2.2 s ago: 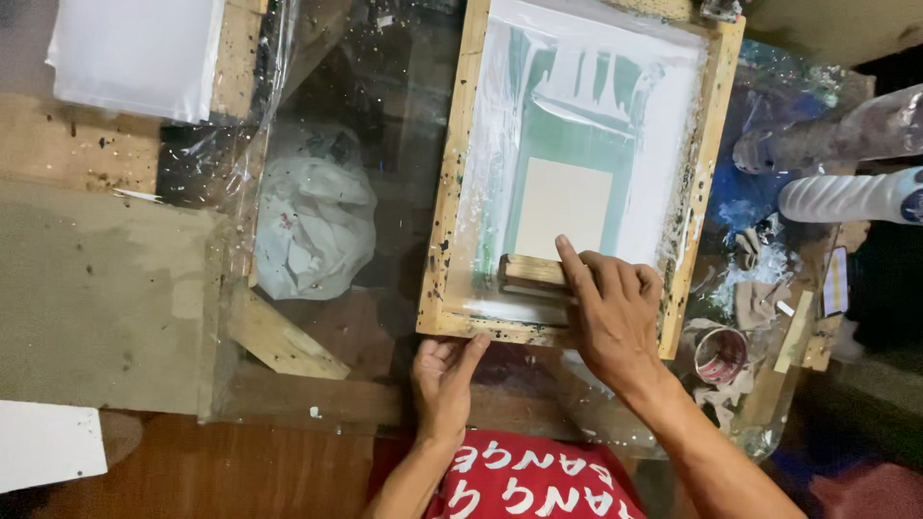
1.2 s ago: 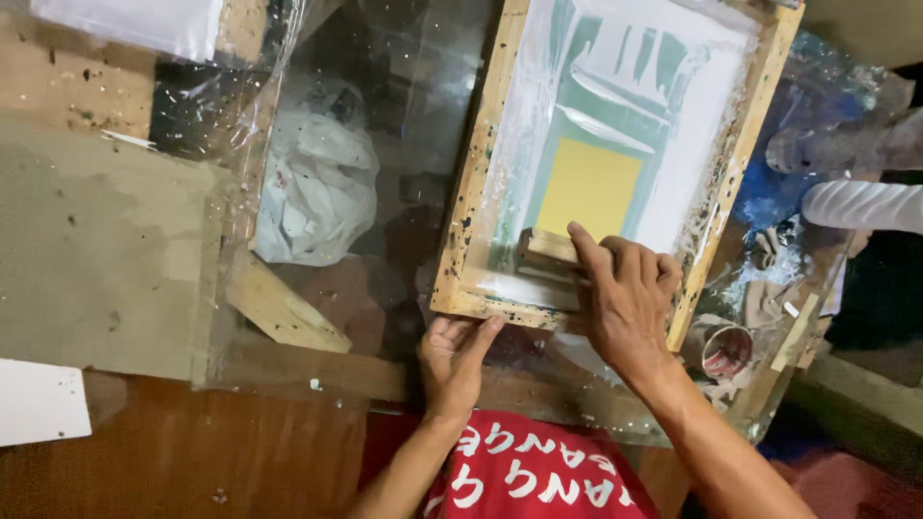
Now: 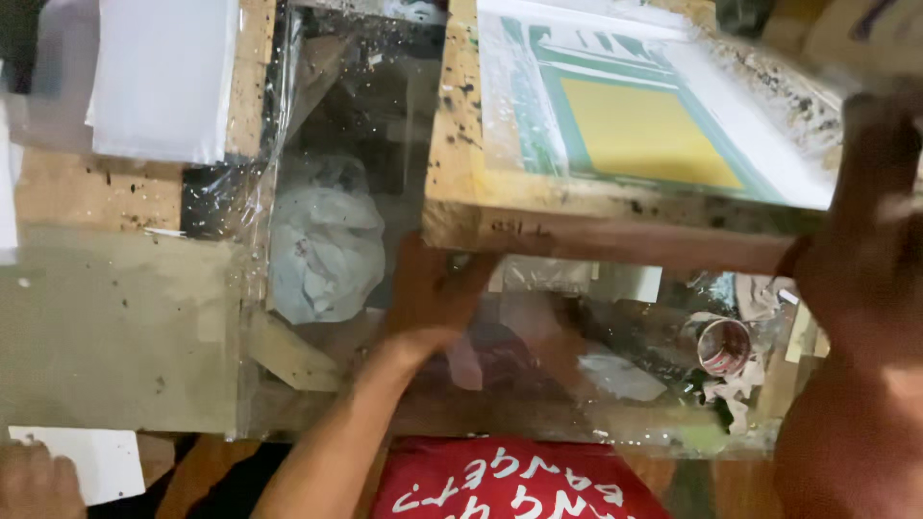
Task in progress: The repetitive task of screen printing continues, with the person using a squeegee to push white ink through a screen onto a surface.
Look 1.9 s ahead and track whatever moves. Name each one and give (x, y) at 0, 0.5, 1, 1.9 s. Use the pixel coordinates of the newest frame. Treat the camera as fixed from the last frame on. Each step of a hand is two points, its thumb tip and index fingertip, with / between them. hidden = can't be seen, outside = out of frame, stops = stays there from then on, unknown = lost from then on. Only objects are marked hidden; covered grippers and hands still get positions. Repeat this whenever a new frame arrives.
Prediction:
wooden squeegee: (851, 36) (796, 130) (736, 233) (565, 282)
wooden screen printing frame: (642, 123) (676, 90) (625, 159) (572, 183)
left hand: (500, 253)/(497, 218) (502, 230)/(491, 239) (425, 306)/(478, 275) (444, 346)/(455, 371)
right hand: (837, 226)/(839, 148) (890, 84)/outside (742, 270)/(809, 219) (577, 285)/(560, 255)

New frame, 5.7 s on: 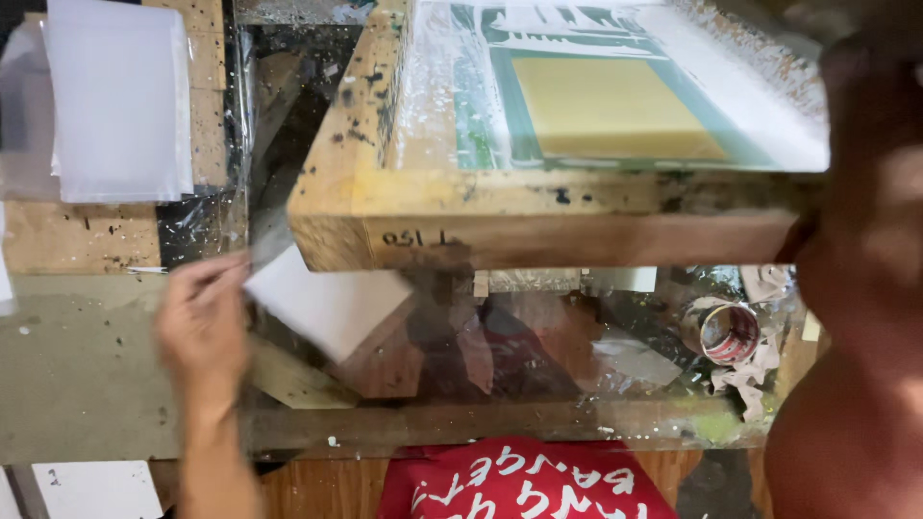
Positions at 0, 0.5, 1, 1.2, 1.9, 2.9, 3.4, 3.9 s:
wooden squeegee: hidden (632, 278) (538, 64) (521, 93) (560, 329) (537, 285) (536, 193) (539, 280)
wooden screen printing frame: (606, 108) (554, 163) (539, 175) (527, 171) (542, 181) (540, 177) (541, 177) (533, 176)
white printed plastic sheet: (329, 298) (267, 340) (267, 340) (267, 340) hidden hidden hidden hidden
left hand: (236, 282)/(236, 272) (470, 433)/(413, 366) (486, 398)/(462, 354) (482, 386)/(458, 339) (492, 396)/(469, 382) (475, 363)/(472, 356) stops
right hand: (843, 167)/(811, 72) (673, 312)/(668, 269) (549, 88)/(529, 50) (542, 110)/(513, 78) (552, 350)/(544, 314) (554, 305)/(524, 263) (544, 206)/(524, 170) (559, 292)/(526, 252)

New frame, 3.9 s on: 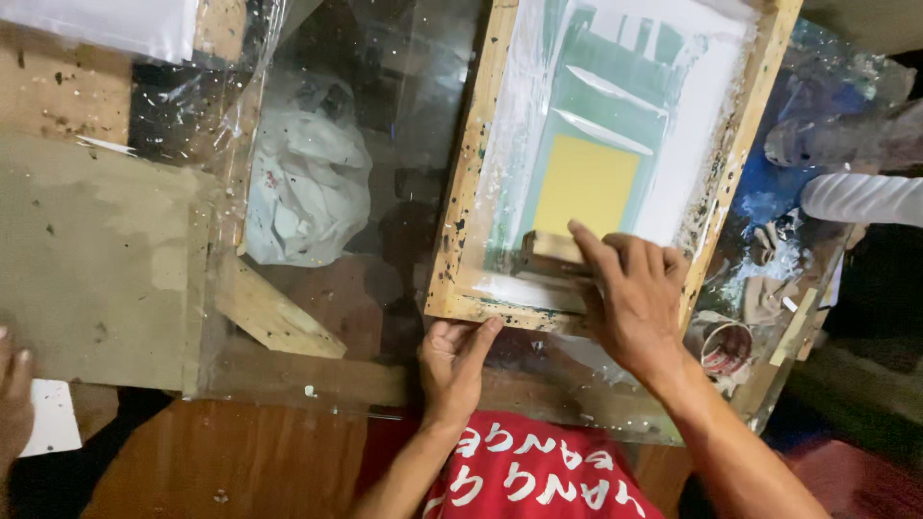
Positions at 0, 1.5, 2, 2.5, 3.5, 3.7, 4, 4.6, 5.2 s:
wooden squeegee: (588, 259) hidden hidden hidden (797, 286) (698, 204) (698, 25) (649, 118) (615, 299)
wooden screen printing frame: (609, 147) hidden hidden hidden (688, 137) (638, 149) (610, 150) (623, 149) (626, 149)
left hand: (496, 329)/(487, 318) (563, 148)/(564, 113) (426, 140)/(443, 125) (456, 166)/(467, 158) (483, 389)/(419, 339) (525, 388)/(498, 336) (502, 369)/(462, 334) (514, 373)/(482, 351) (524, 370)/(492, 337)

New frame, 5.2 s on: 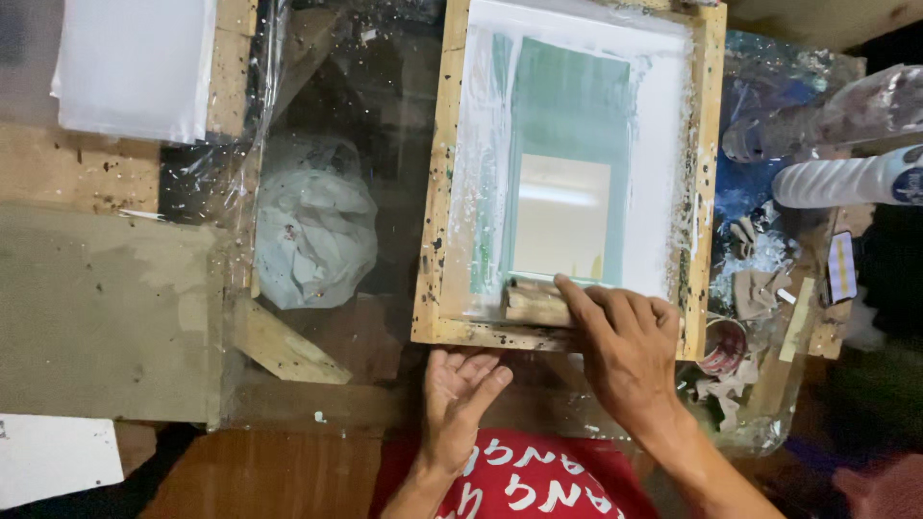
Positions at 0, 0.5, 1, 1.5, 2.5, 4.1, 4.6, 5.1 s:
wooden squeegee: (574, 304) (583, 135) (558, 278) (567, 135) (566, 126) hidden hidden hidden
wooden screen printing frame: (571, 170) (567, 171) (566, 170) (564, 174) (568, 174) (634, 58) (613, 100) (594, 137)
left hand: (504, 381)/(475, 354) (497, 368)/(476, 346) (486, 347)/(474, 348) (487, 349)/(475, 344) (491, 351)/(481, 345) (508, 162)/(512, 169) (510, 178)/(506, 183) (189, 304)/(164, 295)
right hand: (555, 333)/(568, 282) (600, 162)/(581, 115) (575, 290)/(548, 255) (580, 170)/(564, 113) (567, 164)/(561, 104) outside unknown

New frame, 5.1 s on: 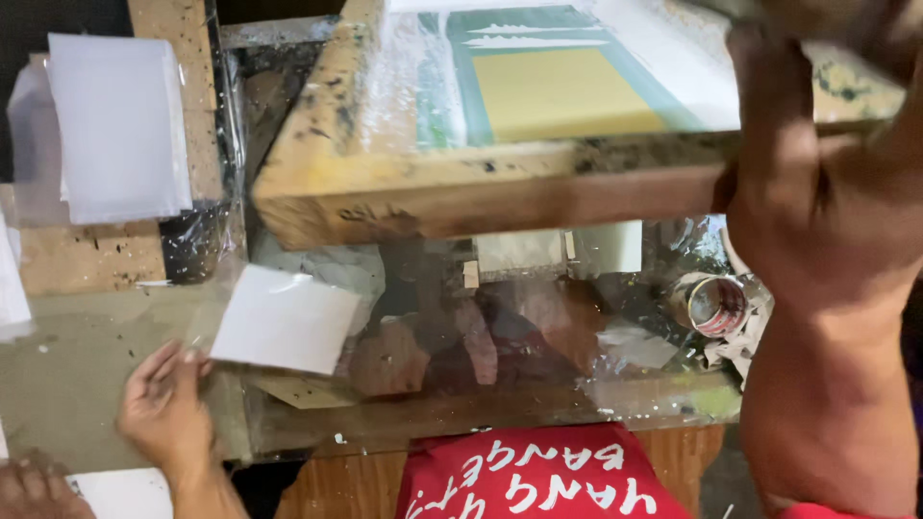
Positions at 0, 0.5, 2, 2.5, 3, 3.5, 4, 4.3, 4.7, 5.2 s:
wooden squeegee: hidden (580, 242) (522, 11) stops
wooden screen printing frame: (539, 133) (534, 166) stops
white printed plastic sheet: (286, 320) outside stops
thin bunch of translucent plastic sheets: hidden hidden hidden hidden hidden (68, 140) (89, 145) (89, 150) (33, 183) (95, 326)
left hand: (198, 358)/(176, 354) (508, 393)/(477, 363) (479, 361)/(459, 370) (479, 341)/(456, 352) (283, 358)/(290, 346) (139, 241)/(141, 240) (120, 219)/(137, 217) (128, 218)/(147, 220) (130, 260)/(145, 260) (198, 376)/(207, 356)

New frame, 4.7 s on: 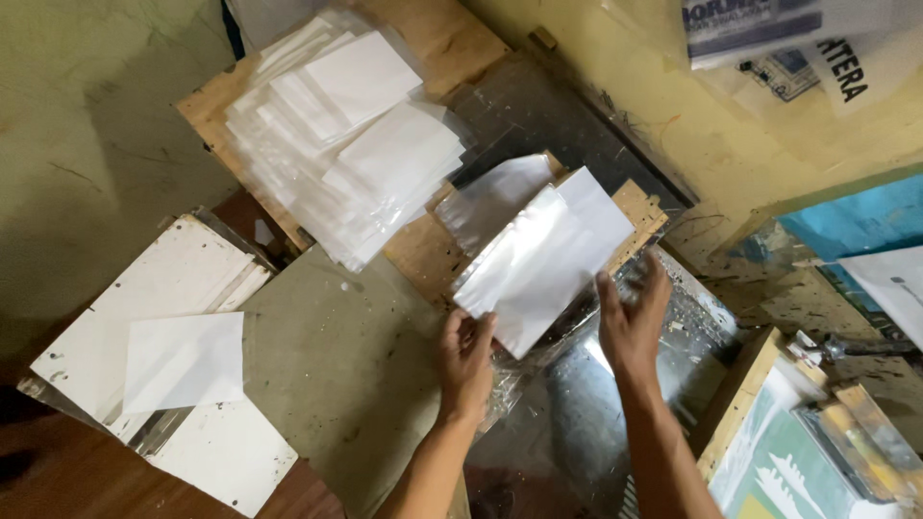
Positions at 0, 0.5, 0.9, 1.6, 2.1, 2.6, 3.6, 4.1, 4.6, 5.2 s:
thin bunch of translucent plastic sheets: (542, 262) (522, 412) (515, 492) (529, 513) (537, 504) outside outside outside outside outside
left hand: (493, 327)/(490, 329) (477, 476)/(478, 453) (472, 506)/(457, 476) outside outside/(477, 506) outside outside outside outside outside
right hand: (598, 285)/(644, 259) (550, 459)/(532, 449) outside/(533, 515) outside outside outside outside outside outside outside

